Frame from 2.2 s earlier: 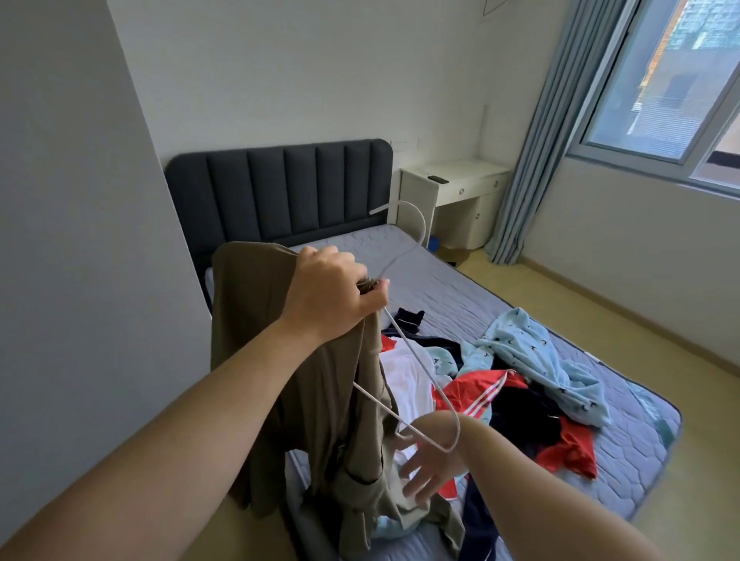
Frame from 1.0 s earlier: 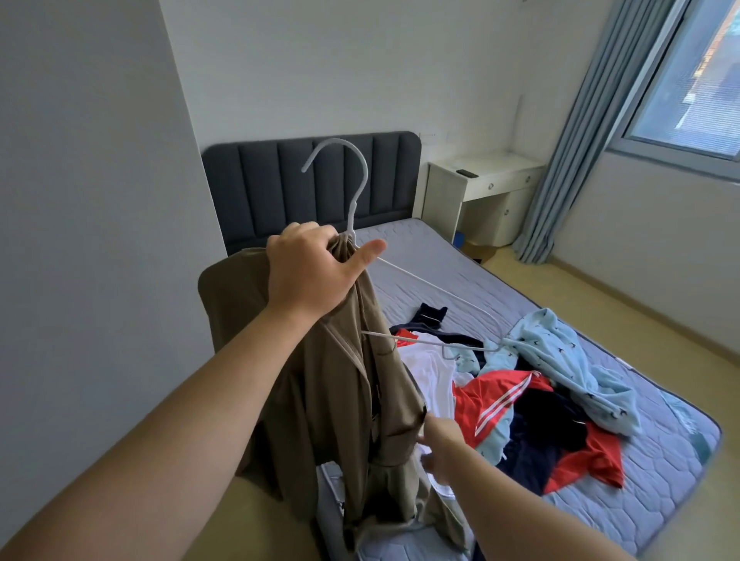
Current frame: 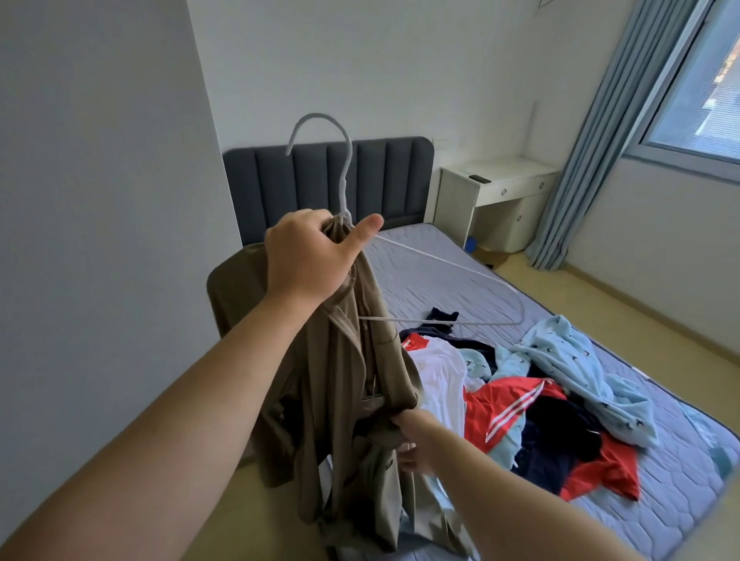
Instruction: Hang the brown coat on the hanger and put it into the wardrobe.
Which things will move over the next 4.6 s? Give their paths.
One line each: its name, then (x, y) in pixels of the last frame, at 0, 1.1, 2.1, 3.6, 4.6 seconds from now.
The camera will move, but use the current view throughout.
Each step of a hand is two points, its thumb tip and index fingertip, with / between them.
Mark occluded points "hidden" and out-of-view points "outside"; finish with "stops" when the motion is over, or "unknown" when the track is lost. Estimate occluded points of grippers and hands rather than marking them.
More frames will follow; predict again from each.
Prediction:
brown coat: (335, 387) (340, 387) (347, 377) (318, 437) hidden
white wire hanger: (358, 254) (316, 277) (321, 233) (247, 287) hidden
left hand: (377, 219)/(330, 255) (323, 253)/(282, 286) (348, 231)/(319, 266) (244, 315)/(218, 275) unknown
right hand: (392, 424)/(393, 428) (427, 243)/(438, 270) (370, 253)/(368, 255) (318, 295)/(333, 315) unknown

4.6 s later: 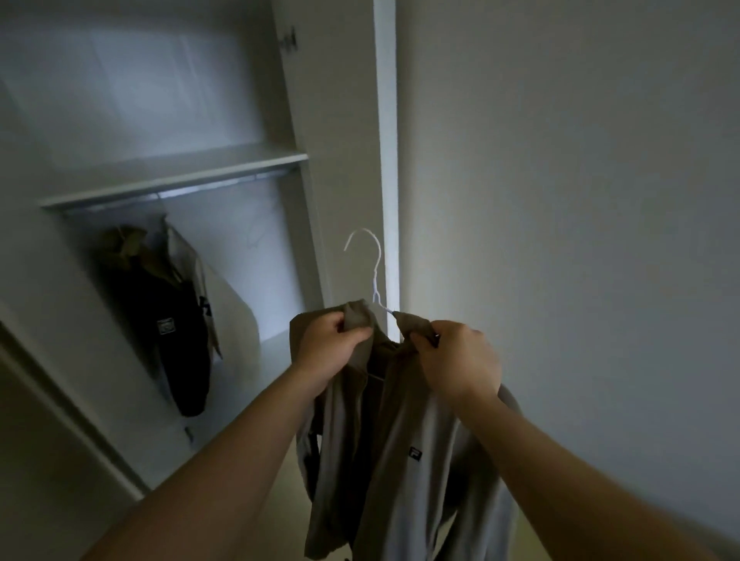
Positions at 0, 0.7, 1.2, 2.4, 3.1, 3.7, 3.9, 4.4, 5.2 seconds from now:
brown coat: (393, 434) (296, 292) (256, 254) (235, 250) (233, 248) (235, 248) (238, 250) (234, 252) (235, 246)
white wire hanger: (377, 307) (280, 238) (244, 226) (218, 207) (218, 200) (219, 207) (224, 212) stops
left hand: (370, 330)/(370, 327) (283, 259)/(283, 260) (237, 227)/(239, 239) (220, 211)/(218, 218) (215, 211)/(217, 212) (224, 212)/(218, 207) (227, 216)/(219, 207) (230, 221)/(216, 209) (231, 213)/(223, 213)
right hand: (417, 332)/(425, 349) (302, 250)/(306, 256) (253, 235)/(253, 238) (225, 217)/(225, 221) (227, 208)/(226, 212) (230, 210)/(232, 222) (244, 220)/(247, 222) (237, 235)/(242, 228) (265, 233)/(274, 224)

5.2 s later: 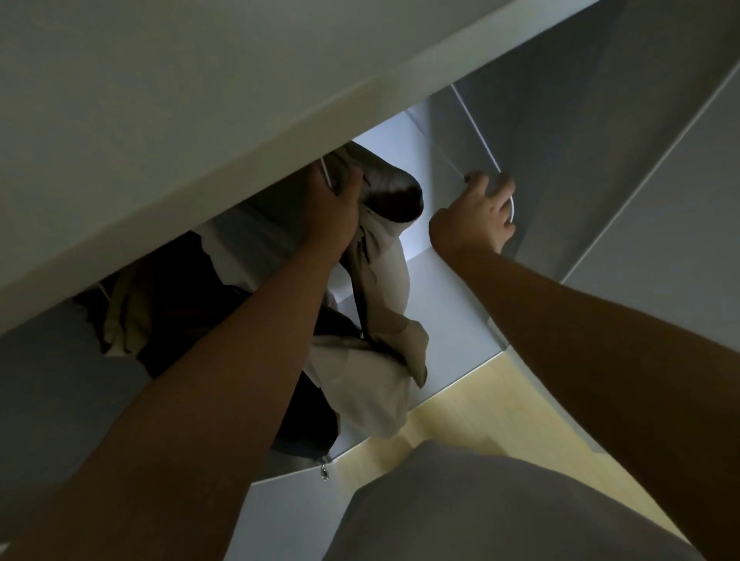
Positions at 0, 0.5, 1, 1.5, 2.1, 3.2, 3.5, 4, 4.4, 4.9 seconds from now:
brown coat: (376, 266) (393, 274) (387, 249) (379, 236) (380, 240) (418, 272) (429, 275) (424, 284) (418, 286) (415, 292)
white wire hanger: (327, 176) (341, 164) (350, 185) (350, 185) (350, 185) hidden hidden hidden hidden hidden
left hand: (356, 168)/(326, 157) (367, 174)/(350, 160) (332, 195)/(318, 191) (341, 280)/(338, 275) (348, 328)/(352, 327) (402, 327)/(406, 329) (400, 328)/(406, 325) (401, 335)/(405, 331) stops
right hand: (450, 218)/(471, 182) (393, 260)/(402, 261) (423, 285)/(437, 234) (418, 289)/(418, 267) (400, 328)/(401, 319) (401, 332)/(401, 340) (428, 341)/(422, 342) (431, 342)/(430, 334) (407, 347)/(408, 349) (408, 346)/(408, 343)

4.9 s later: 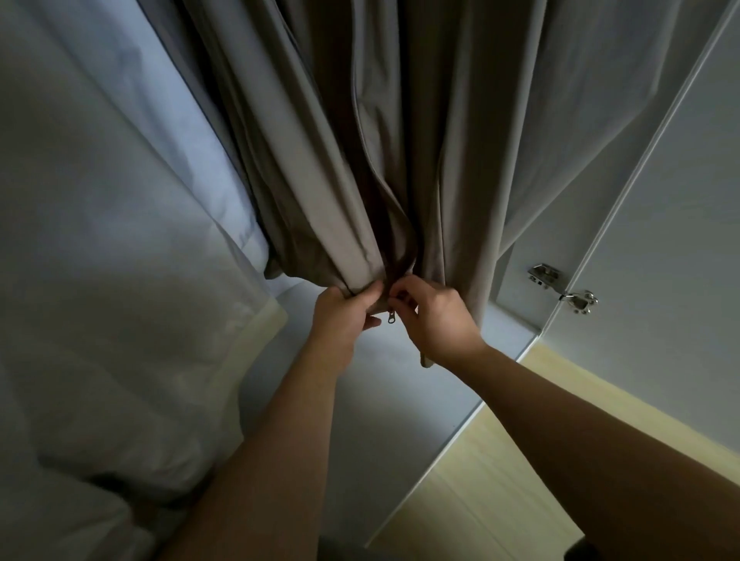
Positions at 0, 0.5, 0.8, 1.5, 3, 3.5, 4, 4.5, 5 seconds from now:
brown coat: (393, 156) (388, 168) (387, 171) (398, 180) (390, 189) (391, 179) (390, 175) (383, 179) (385, 181)
left hand: (380, 287)/(377, 286) (371, 299)/(373, 300) (369, 301)/(372, 303) (376, 314)/(369, 310) (363, 279)/(351, 294) (358, 282)/(360, 284) (351, 270)/(349, 285) (348, 282)/(345, 284) (348, 282)/(348, 285)
right hand: (394, 297)/(395, 292) (387, 297)/(389, 293) (385, 296)/(390, 298) (378, 305)/(382, 304) (368, 324)/(368, 327) (374, 309)/(380, 302) (378, 308)/(383, 307) (377, 302)/(378, 297) (373, 305)/(374, 304)

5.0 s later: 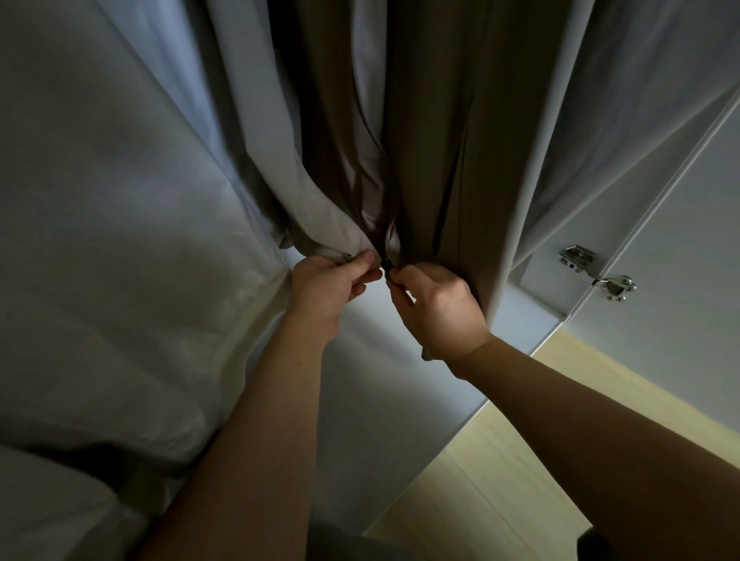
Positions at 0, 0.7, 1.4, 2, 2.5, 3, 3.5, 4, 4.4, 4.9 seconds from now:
brown coat: (416, 145) (412, 146) (416, 153) (423, 161) (425, 159) (437, 159) (435, 136) (459, 89) (475, 13) outside
left hand: (370, 255)/(370, 259) (383, 264)/(377, 275) (382, 264)/(370, 281) (375, 283)/(352, 301) (366, 283)/(344, 303) (363, 291)/(341, 301) (361, 239)/(283, 218) (366, 243)/(362, 254) (371, 176)/(370, 202) (366, 110)/(366, 140)
right hand: (397, 280)/(398, 279) (404, 286)/(400, 284) (400, 280)/(402, 279) (385, 303)/(388, 293) (386, 286)/(384, 276) (386, 232)/(393, 229) (377, 227)/(378, 220) (381, 160)/(383, 164) (381, 45)/(381, 55) outside

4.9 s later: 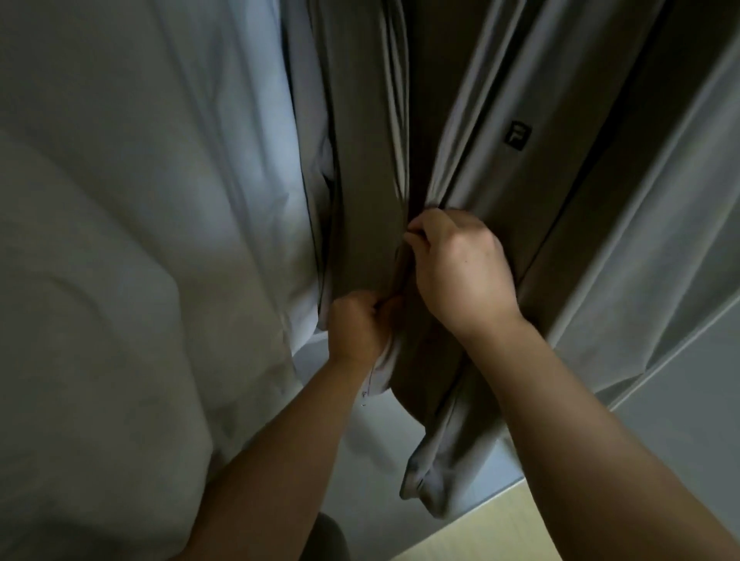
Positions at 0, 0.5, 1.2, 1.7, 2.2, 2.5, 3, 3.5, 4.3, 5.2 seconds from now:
brown coat: (491, 220) (499, 193) (494, 170) (481, 175) (472, 158) (480, 138) (499, 67) (469, 112) (489, 111) (477, 102)
left hand: (392, 300)/(386, 320) (403, 243)/(399, 269) (405, 161)/(405, 190) (430, 117)/(417, 144) (448, 39)/(431, 59) outside/(446, 11) outside/(450, 11) outside outside outside
right hand: (415, 228)/(414, 227) (418, 169)/(415, 170) (437, 60)/(434, 62) outside outside outside outside outside outside outside

